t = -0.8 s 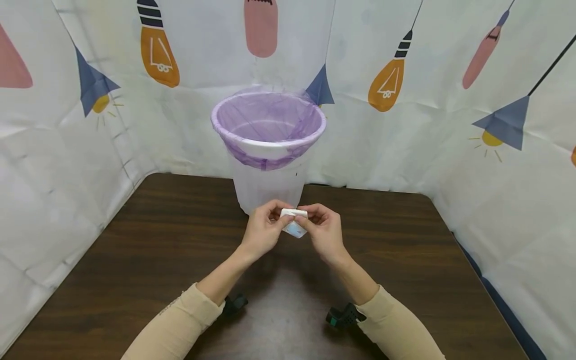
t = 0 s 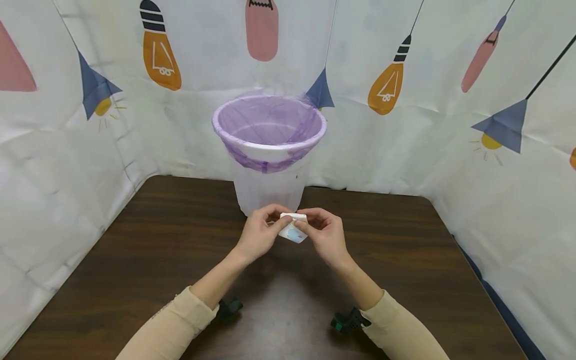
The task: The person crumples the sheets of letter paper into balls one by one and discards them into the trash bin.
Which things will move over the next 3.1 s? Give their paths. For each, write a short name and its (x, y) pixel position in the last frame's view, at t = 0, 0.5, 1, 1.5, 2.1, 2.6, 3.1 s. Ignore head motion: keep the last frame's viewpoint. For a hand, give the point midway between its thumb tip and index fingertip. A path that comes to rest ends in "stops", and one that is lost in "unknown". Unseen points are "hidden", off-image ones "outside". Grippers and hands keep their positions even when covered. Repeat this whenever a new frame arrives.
small folded white paper with blue print: (293, 227) (294, 221) (309, 202) (323, 169) (326, 130) (310, 112) (291, 117)
left hand: (284, 219) (283, 212) (260, 189) (201, 129) (207, 124) stops
right hand: (287, 220) (290, 215) (306, 195) (321, 158) (325, 119) (306, 103) (287, 106)

